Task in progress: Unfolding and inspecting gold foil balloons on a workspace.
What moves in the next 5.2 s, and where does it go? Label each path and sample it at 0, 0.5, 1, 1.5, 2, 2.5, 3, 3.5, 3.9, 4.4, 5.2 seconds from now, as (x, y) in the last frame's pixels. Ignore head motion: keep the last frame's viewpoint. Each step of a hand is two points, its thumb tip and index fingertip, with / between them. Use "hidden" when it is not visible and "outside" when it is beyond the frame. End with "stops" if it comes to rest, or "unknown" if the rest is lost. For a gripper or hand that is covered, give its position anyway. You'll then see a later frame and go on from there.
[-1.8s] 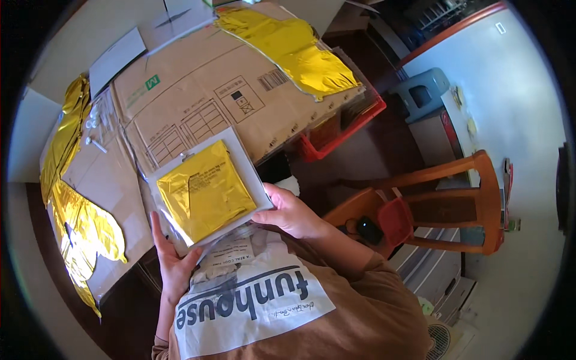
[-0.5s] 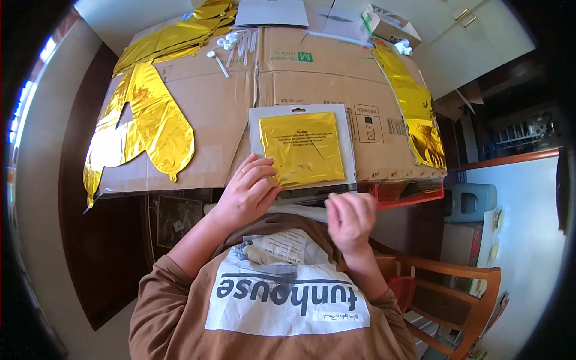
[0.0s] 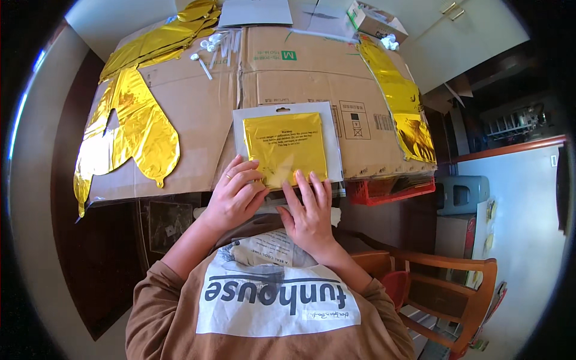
packaged folded gold balloons with backing card: (286, 148) (286, 149) (280, 139) (264, 132) (285, 140) (281, 136) (280, 135) (282, 133) (279, 128) stops
clear plastic straw: (204, 68) (204, 68) (204, 68) (203, 66) (343, 140) (322, 154) (321, 146) hidden hidden hidden hidden
left hand: (264, 189)/(262, 186) (262, 192)/(261, 188) (285, 184)/(288, 171) (290, 182)/(291, 170) (283, 178)/(281, 173) (280, 175)/(281, 169) (283, 178)/(284, 170) (304, 179)/(320, 174) (305, 172)/(318, 166) (304, 172)/(318, 167) (311, 187)/(322, 170)
right hand: (282, 209)/(286, 183) (329, 194)/(332, 184) (326, 180)/(325, 175) (212, 75)/(223, 70) (350, 157)/(354, 154) (328, 176)/(331, 175) (326, 170)/(328, 155) (336, 186)/(339, 176) (337, 179)/(340, 170) (327, 198)/(332, 195) (324, 204)/(332, 200)

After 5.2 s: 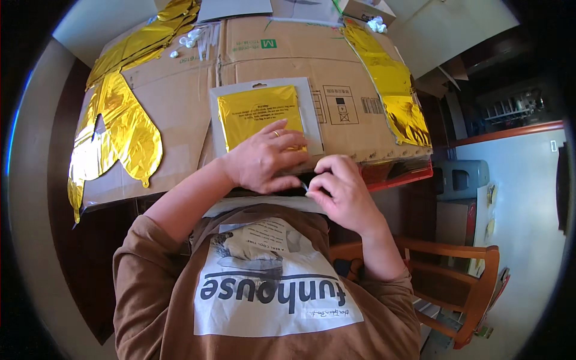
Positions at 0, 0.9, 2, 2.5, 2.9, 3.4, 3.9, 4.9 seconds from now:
packaged folded gold balloons with backing card: (262, 117) (262, 123) (262, 122) (261, 122) (267, 136) (268, 136) (269, 132) (334, 213)
left hand: (297, 177)/(307, 158) (146, 244)/(146, 246) (147, 221)/(142, 223) (191, 230)/(183, 215) (231, 190)/(232, 176) (227, 180)/(218, 180) (220, 173)/(216, 149) (285, 233)/(312, 226)
right hand: (311, 194)/(318, 190) (305, 176)/(310, 166) (330, 188)/(332, 170) (312, 178)/(305, 148) (313, 178)/(310, 165) (314, 163)/(328, 167) (318, 163)/(340, 163) (350, 195)/(353, 172)

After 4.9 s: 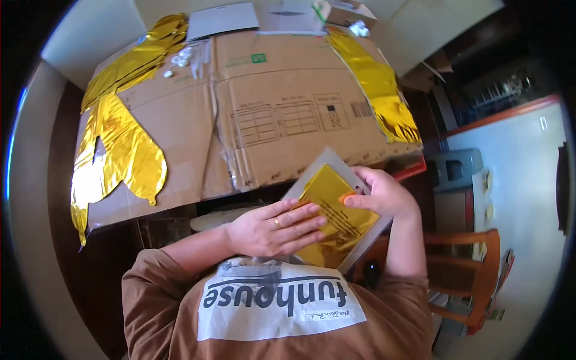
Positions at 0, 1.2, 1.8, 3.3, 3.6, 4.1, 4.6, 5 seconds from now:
gold foil letter A balloon: (117, 144) (117, 144) (119, 145) (133, 137) (250, 95) (287, 85) (218, 105) (218, 105)
long gold foil letter balloon: (378, 85) (378, 85) (378, 85) (378, 85) (378, 85) (378, 85) (358, 81) (356, 78)
left hand: (291, 238)/(315, 228) (180, 103)/(181, 96) (151, 172)/(144, 170) (198, 131)/(205, 124) (241, 141)/(238, 118) (232, 130)/(231, 104) (306, 59)/(306, 52) (341, 43)/(330, 34)
right hand: (348, 196)/(349, 175) (311, 119)/(309, 120) (180, 91)/(183, 91) (186, 94)/(181, 105) (301, 95)/(302, 88) (342, 75)/(342, 74) (343, 52)/(347, 55) (351, 49)/(351, 51)

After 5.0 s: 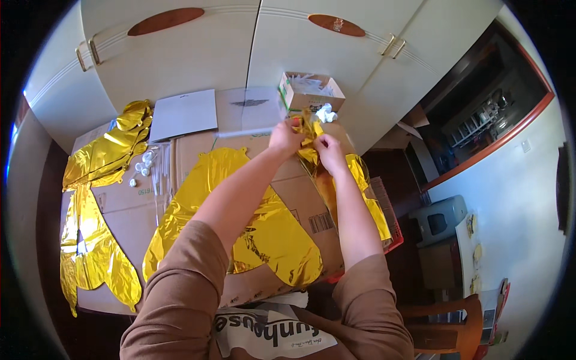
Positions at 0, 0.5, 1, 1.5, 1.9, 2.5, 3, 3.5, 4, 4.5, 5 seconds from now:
long gold foil letter balloon: (322, 171) (333, 182) (470, 259) (321, 240) (236, 216) (199, 130) stops
left hand: (305, 136)/(295, 123) (326, 168)/(324, 148) (328, 175)/(319, 152) (277, 148)/(285, 137) (158, 199)/(158, 199) (144, 142)/(137, 136) (131, 154)/(129, 153) (151, 144)/(149, 141) (140, 131)/(139, 140) (147, 143)/(149, 140) (143, 131)/(139, 135)
right hand: (317, 139)/(317, 141) (348, 138)/(343, 136) (501, 272)/(501, 261) (315, 144)/(313, 141) (229, 143)/(238, 143) (154, 124)/(156, 119) (150, 117)/(151, 108) (157, 103)/(156, 101) (156, 124)/(157, 120) (160, 130)/(157, 130) (154, 128)/(155, 124)

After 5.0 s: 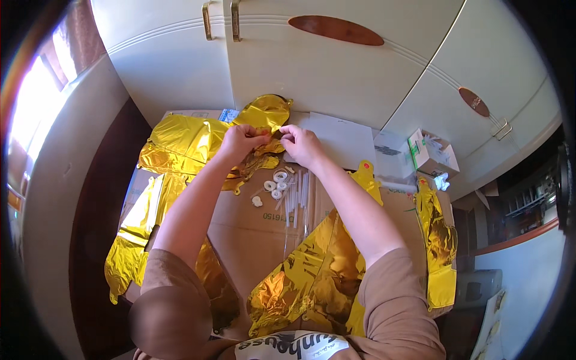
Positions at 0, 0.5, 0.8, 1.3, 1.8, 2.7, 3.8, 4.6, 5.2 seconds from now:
gold foil letter balloon with red valve dot: (205, 138) (220, 125) (133, 96) (102, 63) (402, 255) (361, 270) (356, 278) (359, 286) (360, 288)
left hand: (266, 138)/(257, 139) (226, 100)/(216, 89) (96, 62)/(92, 57) unknown
right hand: (281, 140)/(280, 134) (247, 159)/(248, 140) (250, 160)/(251, 139) (241, 124)/(261, 75) (444, 242)/(433, 201) (354, 322)/(354, 316) (363, 329)/(351, 331) (380, 323)/(378, 321) (378, 327)/(377, 327)

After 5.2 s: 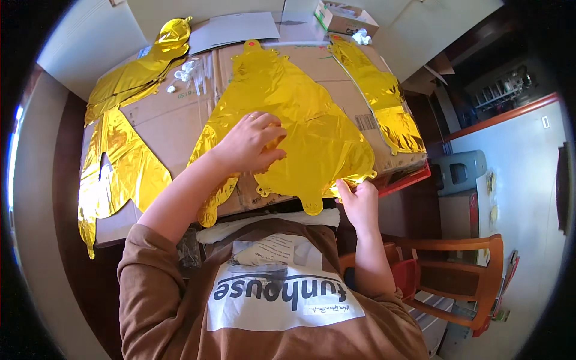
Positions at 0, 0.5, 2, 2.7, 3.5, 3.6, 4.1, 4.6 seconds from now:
long gold foil letter balloon: hidden hidden hidden hidden (326, 115) (320, 114) (306, 114) (295, 111)
gold foil letter balloon with red valve dot: (290, 130) (279, 119) (282, 115) (283, 114) (287, 124) (286, 124) (285, 130) (287, 132)
left hand: (280, 152)/(283, 132) (275, 155)/(287, 133) (298, 159)/(311, 143) (300, 158)/(312, 144) (276, 129)/(280, 114) (277, 129)/(280, 114) (276, 129)/(279, 115) (276, 123)/(277, 108)
right hand: (338, 181)/(339, 183) (297, 201)/(299, 188) (328, 189)/(323, 173) (349, 186)/(349, 187) (329, 95)/(335, 96) (320, 96)/(326, 95) (319, 102)/(314, 92) (308, 111)/(306, 96)

